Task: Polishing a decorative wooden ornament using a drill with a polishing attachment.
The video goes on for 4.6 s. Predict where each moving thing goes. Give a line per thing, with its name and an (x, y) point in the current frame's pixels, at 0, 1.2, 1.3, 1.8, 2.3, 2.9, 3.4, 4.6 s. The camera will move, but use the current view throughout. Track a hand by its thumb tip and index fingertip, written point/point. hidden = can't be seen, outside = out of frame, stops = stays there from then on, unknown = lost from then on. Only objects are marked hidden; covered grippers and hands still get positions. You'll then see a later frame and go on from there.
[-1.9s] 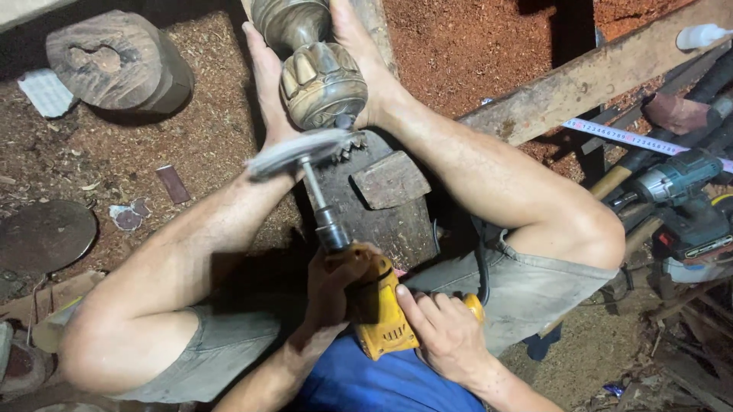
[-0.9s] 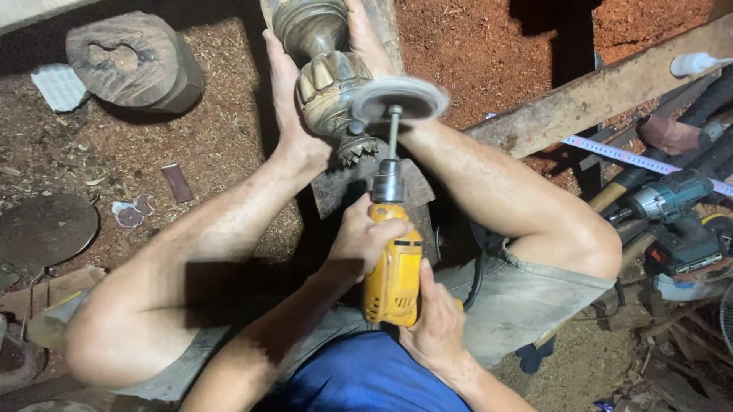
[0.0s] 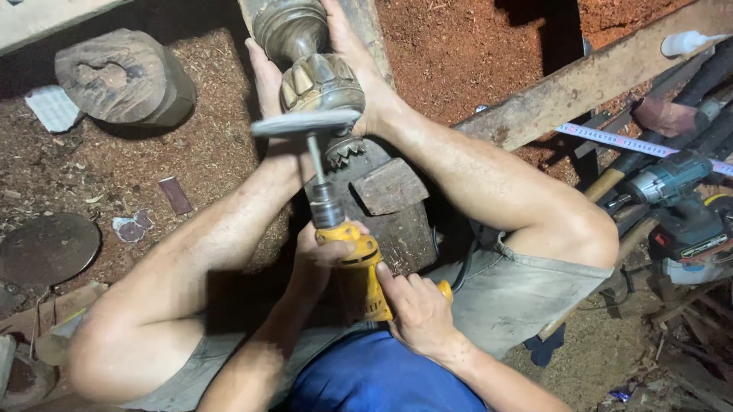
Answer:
yellow drill with polishing wheel: (349, 250) (338, 250) (339, 249) (364, 226) (331, 229) (350, 192) (320, 211) (281, 173)
left hand: (352, 246)/(354, 224) (333, 246)/(344, 229) (339, 236)/(347, 226) (375, 210)/(369, 198) (327, 217)/(332, 206) (355, 165)/(351, 158) (312, 187)/(326, 187) (283, 148)/(286, 149)
right hand: (396, 312)/(383, 261) (386, 300)/(369, 258) (389, 301)/(371, 256) (395, 303)/(399, 241) (394, 288)/(361, 238) (391, 271)/(384, 198) (386, 302)/(360, 219) (330, 252)/(309, 177)

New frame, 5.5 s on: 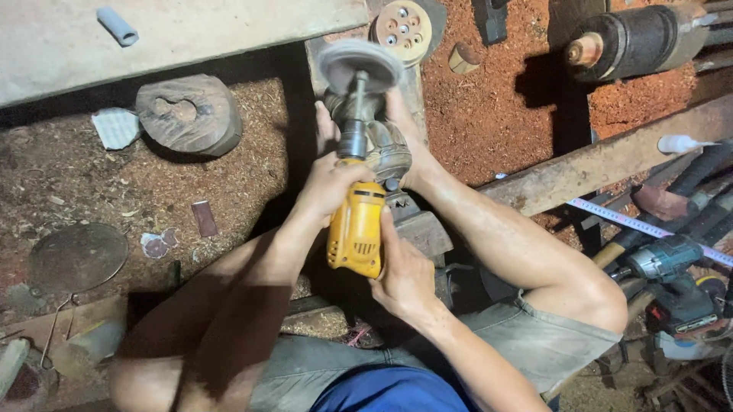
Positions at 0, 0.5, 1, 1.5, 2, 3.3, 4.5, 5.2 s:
yellow drill with polishing wheel: (360, 197) (353, 185) (374, 182) (342, 185) (385, 163) (276, 285) (290, 278) (385, 193)
carved wooden ornament: (378, 140) (378, 140) (378, 140) (378, 140) (378, 140) (381, 136) (370, 115) (381, 112)
left hand: (372, 175)/(369, 170) (350, 157)/(353, 160) (388, 150)/(385, 146) (339, 156)/(345, 157) (404, 131)/(397, 137) (265, 265)/(278, 258) (283, 256)/(282, 239) (381, 167)/(384, 168)
right hand: (377, 274)/(391, 208) (399, 260)/(383, 186) (395, 262)/(408, 188) (381, 258)/(369, 188) (391, 246)/(416, 175) (446, 130)/(419, 95) (434, 128)/(421, 82) (429, 257)/(417, 202)

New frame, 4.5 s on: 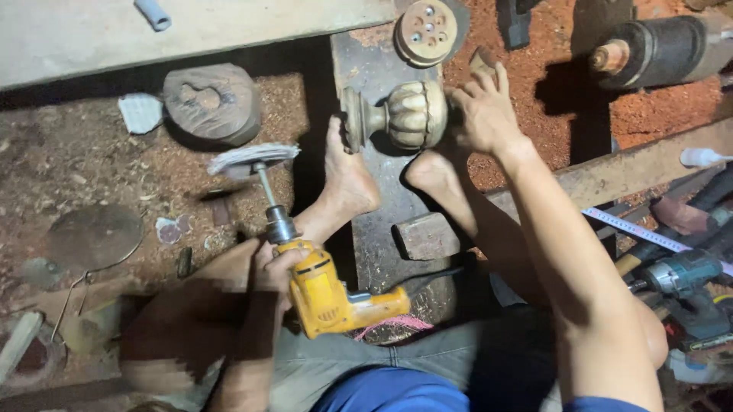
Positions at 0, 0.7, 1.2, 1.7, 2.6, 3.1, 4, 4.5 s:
yellow drill with polishing wheel: (309, 272) (413, 194) (421, 196) (379, 214) (281, 304) (307, 296) (373, 245) (415, 206)
carved wooden ornament: (401, 116) (414, 113) (414, 113) (414, 113) (413, 102) (413, 120) (417, 112) (417, 112)
left hand: (304, 250)/(303, 233) (409, 168)/(412, 169) (419, 167)/(419, 167) (382, 197)/(379, 177) (269, 290)/(270, 252) (298, 280)/(297, 246) (372, 224)/(366, 201) (422, 181)/(414, 166)
right hand: (462, 132)/(453, 86) (453, 261)/(446, 204) (457, 261)/(457, 205) (415, 273)/(425, 210) (382, 121)/(409, 99) (447, 119)/(439, 87) (433, 235)/(444, 187) (434, 269)/(450, 218)

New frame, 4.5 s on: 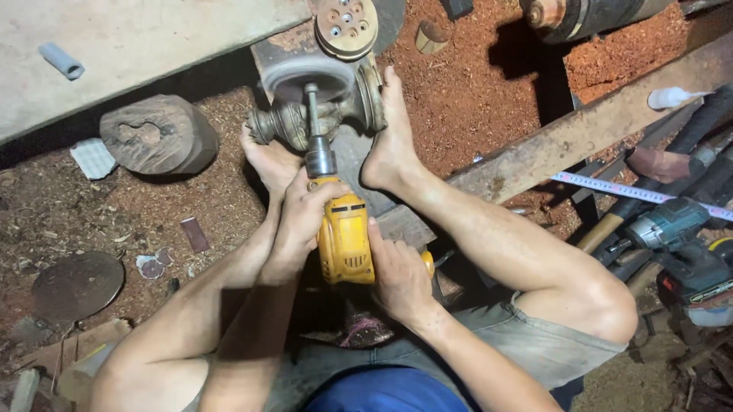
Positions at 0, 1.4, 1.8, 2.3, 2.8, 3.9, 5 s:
yellow drill with polishing wheel: (341, 212) (310, 211) (310, 216) (310, 225) (336, 221) (342, 225) (255, 275)
carved wooden ornament: (318, 116) (318, 116) (318, 116) (318, 116) (318, 116) (318, 116) (329, 96)
left hand: (343, 184)/(336, 169) (326, 192)/(320, 168) (325, 193)/(317, 172) (309, 198)/(306, 180) (342, 196)/(337, 178) (352, 208)/(344, 187) (234, 256)/(217, 235)
right hand: (377, 271)/(375, 219) (293, 273)/(336, 229) (306, 277)/(341, 229) (337, 280)/(345, 229) (353, 290)/(369, 225) (340, 275)/(370, 230) (347, 60)/(339, 65)

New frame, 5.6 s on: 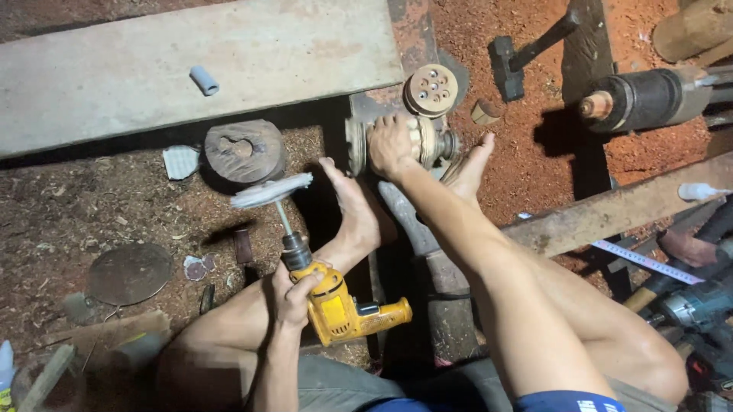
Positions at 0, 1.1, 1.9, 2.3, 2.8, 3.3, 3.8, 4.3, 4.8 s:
yellow drill with polishing wheel: (324, 292) (430, 225) (453, 216) (436, 233) (439, 239) (457, 234) (450, 234) (437, 256) (373, 318)
left hand: (317, 272)/(311, 250) (428, 203)/(422, 200) (435, 199)/(455, 196) (422, 215)/(434, 212) (434, 221)/(440, 217) (452, 214)/(458, 212) (433, 217)/(443, 211) (427, 241)/(432, 233) (368, 302)/(371, 290)
right hand: (375, 144)/(376, 132) (482, 285)/(463, 234) (531, 248)/(482, 216) (498, 277)/(466, 245) (495, 285)/(469, 251) (504, 289)/(484, 251) (517, 267)/(478, 236) (491, 306)/(460, 272) (420, 187)/(423, 120)

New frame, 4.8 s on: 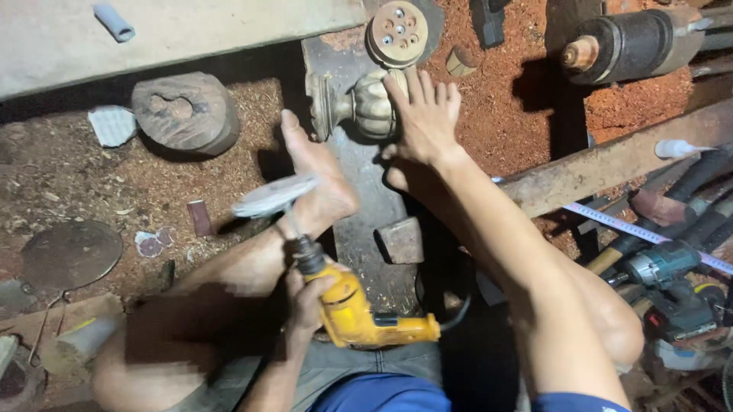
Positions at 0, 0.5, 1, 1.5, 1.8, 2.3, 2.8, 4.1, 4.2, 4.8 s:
yellow drill with polishing wheel: (339, 295) (338, 282) (397, 215) (404, 215) (412, 210) (412, 208) (425, 208) (438, 202) (437, 203) (413, 236)
carved wooden ornament: (369, 105) (369, 122) (376, 118) stops
left hand: (334, 279)/(337, 265) (325, 264)/(330, 251) (401, 191)/(402, 191) (409, 195)/(406, 198) (407, 189)/(409, 191) (409, 188)/(415, 190) (414, 190)/(426, 187) (418, 184)/(425, 177) (419, 187)/(424, 179) (410, 219)/(411, 212)
right hand: (390, 151)/(389, 72) (397, 147)/(381, 81) (437, 266)/(431, 215) (443, 270)/(432, 221) (462, 262)/(440, 212) (457, 253)/(435, 209) (480, 250)/(446, 209) (502, 228)/(452, 198) (505, 241)/(455, 202) (462, 281)/(436, 241)

